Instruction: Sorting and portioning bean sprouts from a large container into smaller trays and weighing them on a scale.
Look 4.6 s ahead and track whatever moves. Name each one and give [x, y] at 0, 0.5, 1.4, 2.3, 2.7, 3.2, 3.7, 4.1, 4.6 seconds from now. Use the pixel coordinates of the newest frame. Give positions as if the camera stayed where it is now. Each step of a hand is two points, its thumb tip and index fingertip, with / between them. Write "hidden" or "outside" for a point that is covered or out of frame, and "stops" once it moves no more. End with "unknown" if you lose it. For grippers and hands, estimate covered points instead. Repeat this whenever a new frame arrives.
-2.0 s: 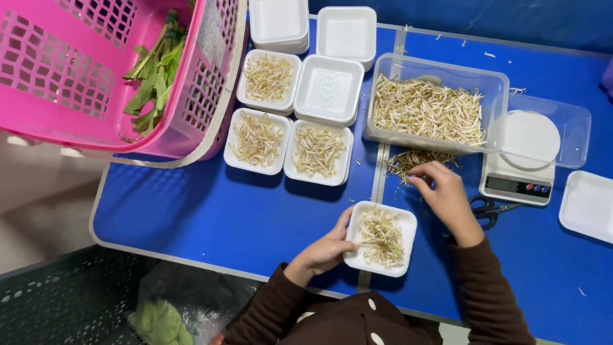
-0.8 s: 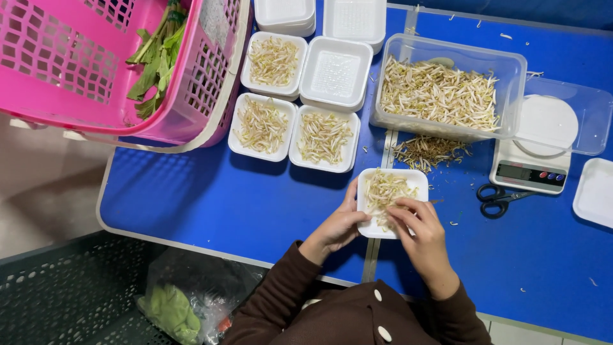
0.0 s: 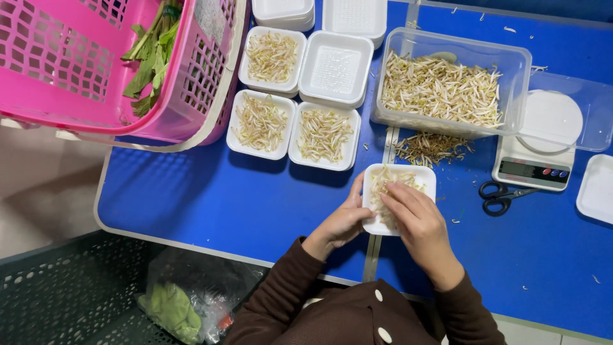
white foam tray of bean sprouts: [398, 199] [396, 195] [406, 195] [404, 196] [409, 200] [401, 189] [406, 194] [414, 199] [412, 196]
left hand: [374, 213]/[371, 169] [372, 208]/[367, 164] [383, 211]/[380, 163] [377, 211]/[379, 166] [381, 214]/[385, 168] [377, 205]/[376, 160] [378, 210]/[377, 161] [387, 214]/[389, 167] [384, 211]/[384, 164]
right hand: [391, 203]/[381, 195] [404, 209]/[398, 201] [383, 210]/[394, 174] [402, 197]/[409, 172] [392, 199]/[399, 167] [408, 228]/[416, 188] [410, 228]/[421, 189] [383, 231]/[392, 176] [419, 218]/[425, 195]

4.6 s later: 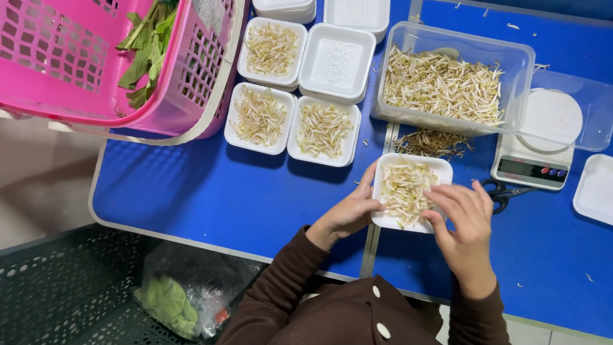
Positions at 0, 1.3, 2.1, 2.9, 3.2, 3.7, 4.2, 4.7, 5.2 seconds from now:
right hand: [419, 215]/[425, 192] [411, 223]/[411, 217] [384, 215]/[394, 172] [402, 184]/[401, 176] [441, 189]/[421, 177] [446, 192]/[416, 175] [419, 211]/[399, 183] [396, 218]/[409, 178] [394, 217]/[408, 177]

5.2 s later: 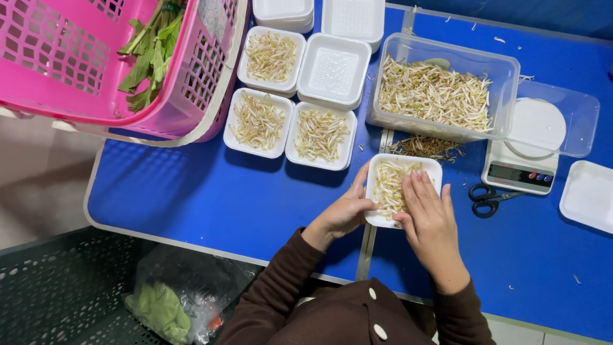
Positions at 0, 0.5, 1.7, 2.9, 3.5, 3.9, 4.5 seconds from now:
white foam tray of bean sprouts: [402, 192] [401, 191] [288, 44] [270, 55] stops
handful of bean sprouts: hidden hidden hidden hidden hidden [449, 105] [473, 92]
left hand: [377, 207]/[377, 159] [375, 206]/[373, 158] [370, 195]/[388, 180] [369, 189]/[386, 180] [373, 191]/[393, 179] [377, 189]/[394, 179] [401, 172]/[423, 169]
right hand: [390, 217]/[403, 178] [393, 212]/[402, 179] [309, 52]/[311, 38] [347, 43]/[347, 41] [428, 120]/[426, 75] [441, 125]/[431, 100] [472, 84]/[469, 67]

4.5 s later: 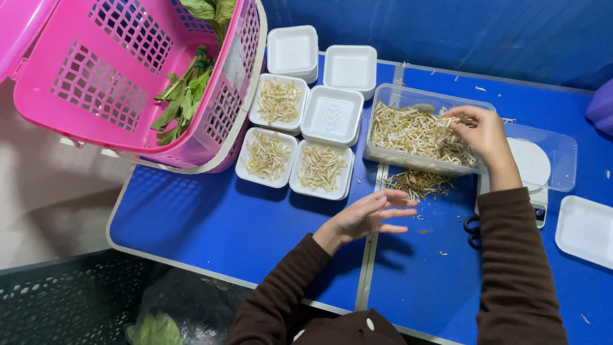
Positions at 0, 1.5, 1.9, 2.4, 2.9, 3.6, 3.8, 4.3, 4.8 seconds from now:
handful of bean sprouts: [451, 132] [421, 133] [419, 136] [428, 144] [441, 153] [440, 156] [441, 153] [436, 148] [439, 152]
left hand: [387, 198]/[408, 197] [414, 113]/[431, 107] [414, 116]/[432, 107] [427, 123]/[447, 116] [449, 138]/[460, 133] [441, 135]/[459, 137] [441, 135]/[459, 137] [438, 132]/[461, 131] [438, 136]/[458, 135]
right hand: [450, 126]/[445, 112] [413, 122]/[417, 115] [456, 113]/[459, 88] [511, 128]/[495, 96] [551, 128]/[524, 95] [459, 131]/[459, 129] [461, 131]/[463, 132] [474, 128]/[468, 127] [475, 130]/[469, 128]

